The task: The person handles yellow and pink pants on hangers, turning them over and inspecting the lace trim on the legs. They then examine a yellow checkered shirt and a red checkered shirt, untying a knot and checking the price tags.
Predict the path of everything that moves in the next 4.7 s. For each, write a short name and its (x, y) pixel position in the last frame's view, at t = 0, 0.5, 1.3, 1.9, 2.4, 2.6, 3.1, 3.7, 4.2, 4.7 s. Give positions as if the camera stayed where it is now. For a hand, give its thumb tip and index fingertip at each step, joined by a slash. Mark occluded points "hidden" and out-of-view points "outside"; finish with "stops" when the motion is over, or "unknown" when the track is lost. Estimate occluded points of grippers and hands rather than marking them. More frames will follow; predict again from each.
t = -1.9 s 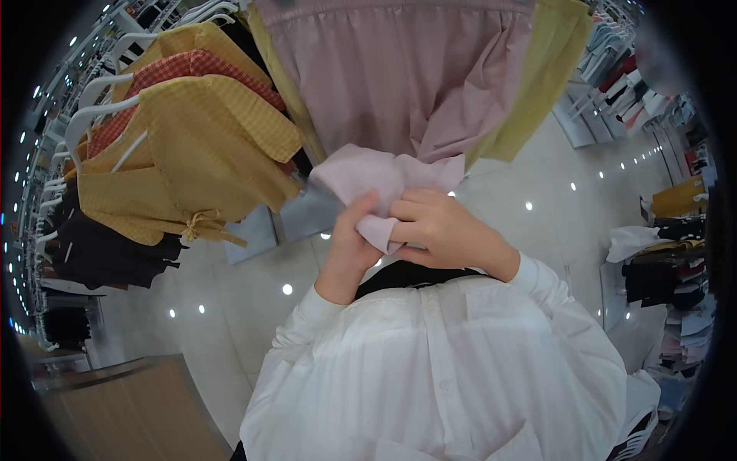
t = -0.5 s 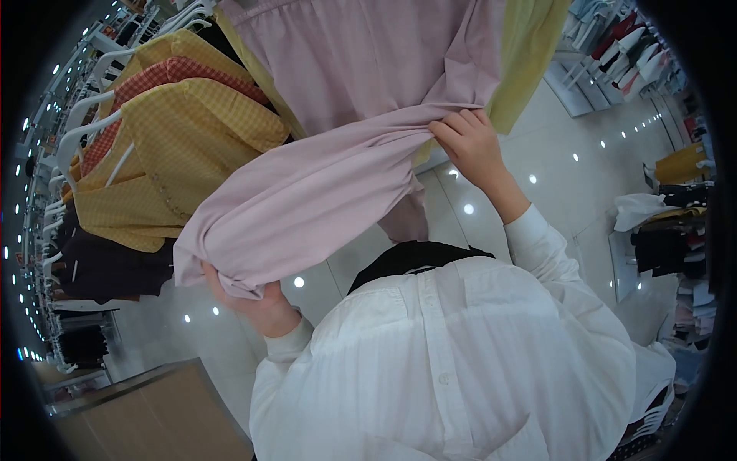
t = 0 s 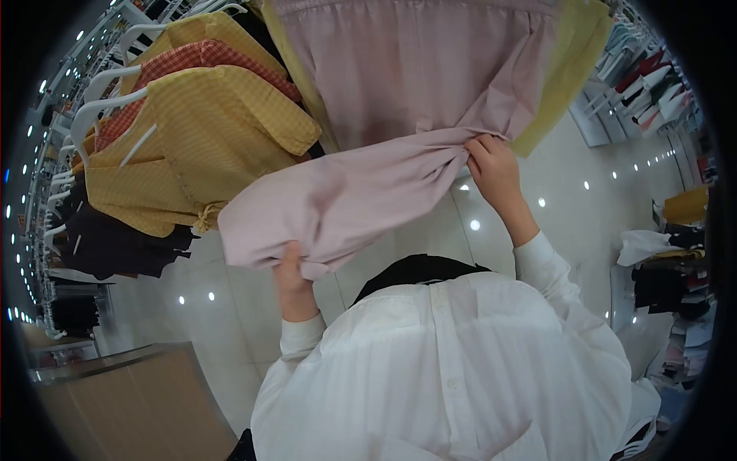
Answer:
pink pants on a white clip hanger: (415, 115) (412, 98) (413, 88) (426, 77) (418, 94) (408, 97) (423, 96) (436, 92) (439, 85) (487, 23)
left hand: (271, 240)/(274, 215) (377, 252)/(376, 238) (390, 239)/(389, 228) (349, 120)/(317, 101) (311, 141)/(309, 132) (318, 152)/(308, 143) (343, 138)/(338, 138) (375, 177)/(353, 176) (422, 85)/(374, 67) outside
right hand: (471, 156)/(471, 147) (454, 155)/(459, 139) (495, 133)/(487, 122) (510, 154)/(501, 150) (525, 155)/(517, 163) (519, 146)/(513, 156) (532, 136)/(530, 143) (553, 150)/(550, 155) (550, 145)/(542, 142) (581, 17)/outside

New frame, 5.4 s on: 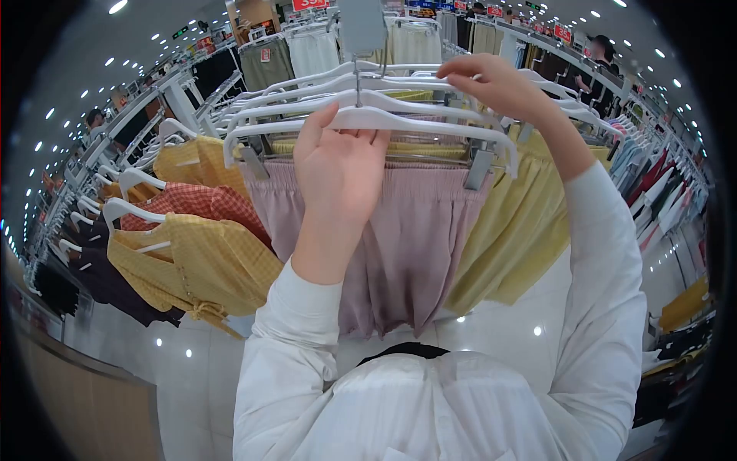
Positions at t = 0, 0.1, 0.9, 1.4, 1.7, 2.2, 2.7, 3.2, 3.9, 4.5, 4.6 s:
pink pants on a white clip hanger: (391, 236) (388, 238) (398, 226) (406, 226) (399, 226) (398, 231) (395, 210) (380, 195) (373, 128) stops
yellow pants on a white clip hanger: hidden hidden hidden (410, 74) (445, 84) (532, 198) (550, 250) (547, 274) (437, 220) (378, 227) (383, 229)
left hand: (332, 103)/(350, 89) (321, 110)/(342, 92) (319, 99)/(342, 82) (314, 107)/(337, 91) (324, 105)/(340, 90) (317, 106)/(337, 90) (325, 83)/(337, 71) (325, 70)/(336, 63) (296, 130)/(291, 123) (250, 121)/(256, 118) (248, 141)/(256, 134)
right hand: (453, 75)/(446, 74) (426, 78)/(419, 72) (398, 68)/(384, 56) (393, 57)/(387, 48) (457, 46)/(444, 33) (577, 141)/(561, 116) (657, 253)/(655, 229) (642, 260)/(637, 239) (478, 98)/(457, 85) (445, 104)/(434, 86) (469, 112)/(454, 95)

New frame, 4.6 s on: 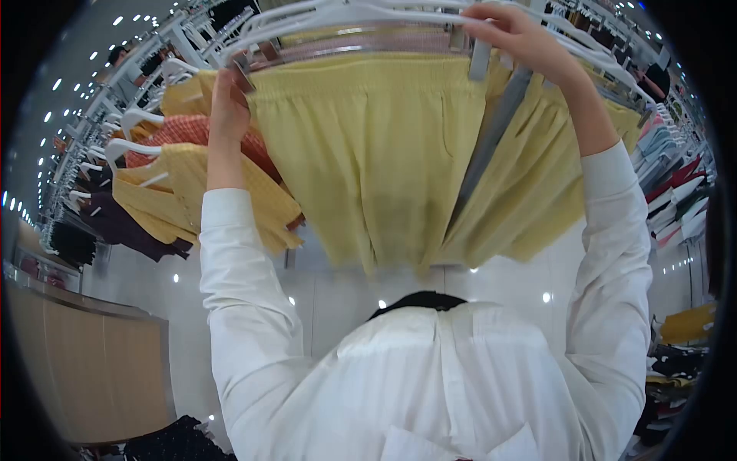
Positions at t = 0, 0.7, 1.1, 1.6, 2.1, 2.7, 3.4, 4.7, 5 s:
yellow pants on a white clip hanger: (368, 150) (376, 155) (378, 149) (409, 145) (408, 135) (396, 147) (389, 146) (384, 147) (383, 148)
pink pants with white lace trim: hidden hidden hidden hidden hidden hidden hidden (394, 17) (407, 5)
left hand: (239, 67)/(248, 60) (284, 157)/(284, 153) (291, 157)/(287, 152) (374, 58)/(358, 30) (380, 30)/(366, 15) (339, 29)/(333, 13) (324, 28)/outside (309, 34)/outside (313, 34)/outside
right hand: (476, 33)/(461, 17) (463, 161)/(456, 159) (460, 171)/(453, 171) (509, 111)/(524, 80) outside outside (412, 6)/outside (393, 4)/outside outside

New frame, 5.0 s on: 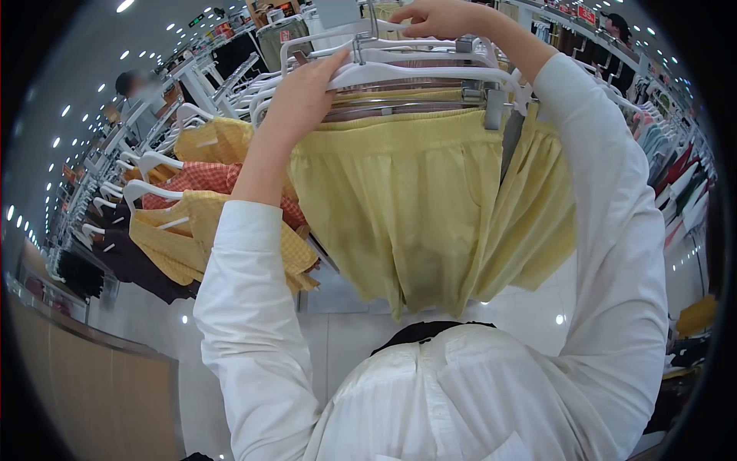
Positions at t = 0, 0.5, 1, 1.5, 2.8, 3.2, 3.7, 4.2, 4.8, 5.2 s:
yellow pants on a white clip hanger: (397, 196) (399, 199) (404, 188) (412, 170) hidden hidden hidden hidden hidden hidden
pink pants with white lace trim: (409, 55) (525, 145) (553, 202) (565, 268) (374, 203) (386, 209) (381, 217) (415, 249) (395, 341) (369, 408)
left hand: (327, 89)/(348, 50) (332, 81)/(346, 46) (333, 68)/(349, 40) (342, 51)/(346, 35) (303, 212)/(308, 204) (315, 241)/(317, 237) (331, 300)/(322, 295) (369, 350)/(372, 345) (344, 376)/(381, 373) (287, 405)/(341, 416)
right hand: (408, 30)/(398, 19) (527, 48)/(514, 40) (663, 187)/(657, 155) unknown

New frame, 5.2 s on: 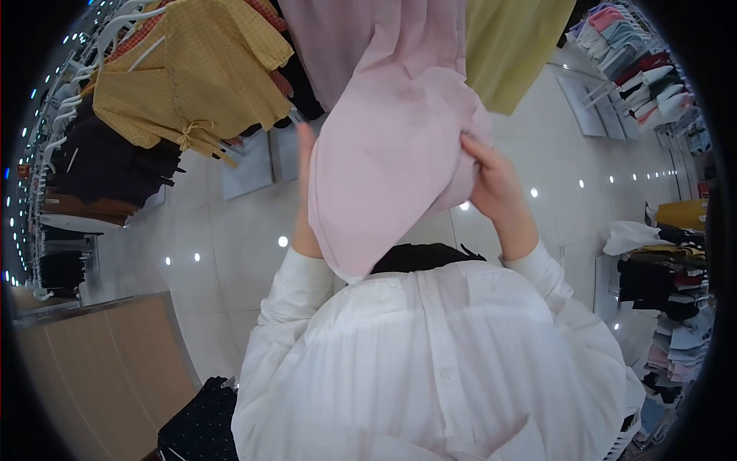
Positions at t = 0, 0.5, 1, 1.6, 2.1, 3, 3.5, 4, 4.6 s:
pink pants with white lace trim: (391, 104) (398, 81) (418, 91) (431, 83) (425, 60) (429, 57) (427, 62) (434, 70) (439, 75)
left hand: (285, 131)/(359, 115) (291, 219)/(326, 149) (362, 234)/(360, 173) (374, 238)/(386, 208) (443, 194)/(403, 124) (427, 196)/(436, 171) (417, 215)/(417, 186) (436, 221)/(403, 167) (388, 213)/(385, 204)
right hand: (468, 134)/(444, 123) (583, 157)/(506, 130) (566, 149)/(547, 135) (585, 204)/(582, 167) (578, 123)/(560, 101) (598, 147)/(600, 96) (578, 157)/(576, 113) (580, 169)/(581, 145) (594, 191)/(591, 188)

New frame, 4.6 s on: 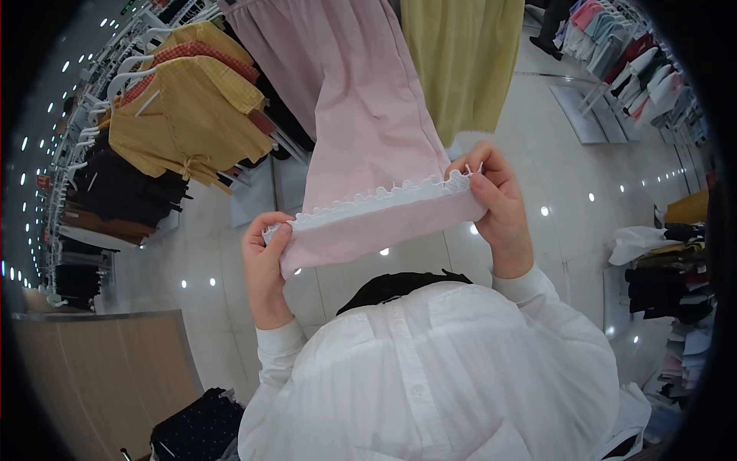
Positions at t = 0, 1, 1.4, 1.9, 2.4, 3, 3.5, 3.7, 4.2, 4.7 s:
pink pants with white lace trim: (357, 104) (293, 93) (293, 77) (308, 64) (320, 40) (314, 8) stops
pale yellow pants on a white clip hanger: (461, 63) (461, 63) (461, 63) (461, 63) (461, 63) (461, 63) (461, 63) (461, 63) (461, 63) outside
left hand: (287, 224)/(286, 218) (272, 255)/(273, 247) (253, 255)/(255, 251) (263, 214)/(267, 239) (297, 141)/(299, 165) (312, 113)/(318, 131) (348, 67)/(351, 78) (372, 53)/(379, 51) outside outside
right hand: (472, 177)/(474, 176) (402, 203)/(383, 192) (382, 205)/(377, 203) (399, 192)/(397, 193) (408, 125)/(409, 126) (437, 20)/(435, 3) outside outside outside outside

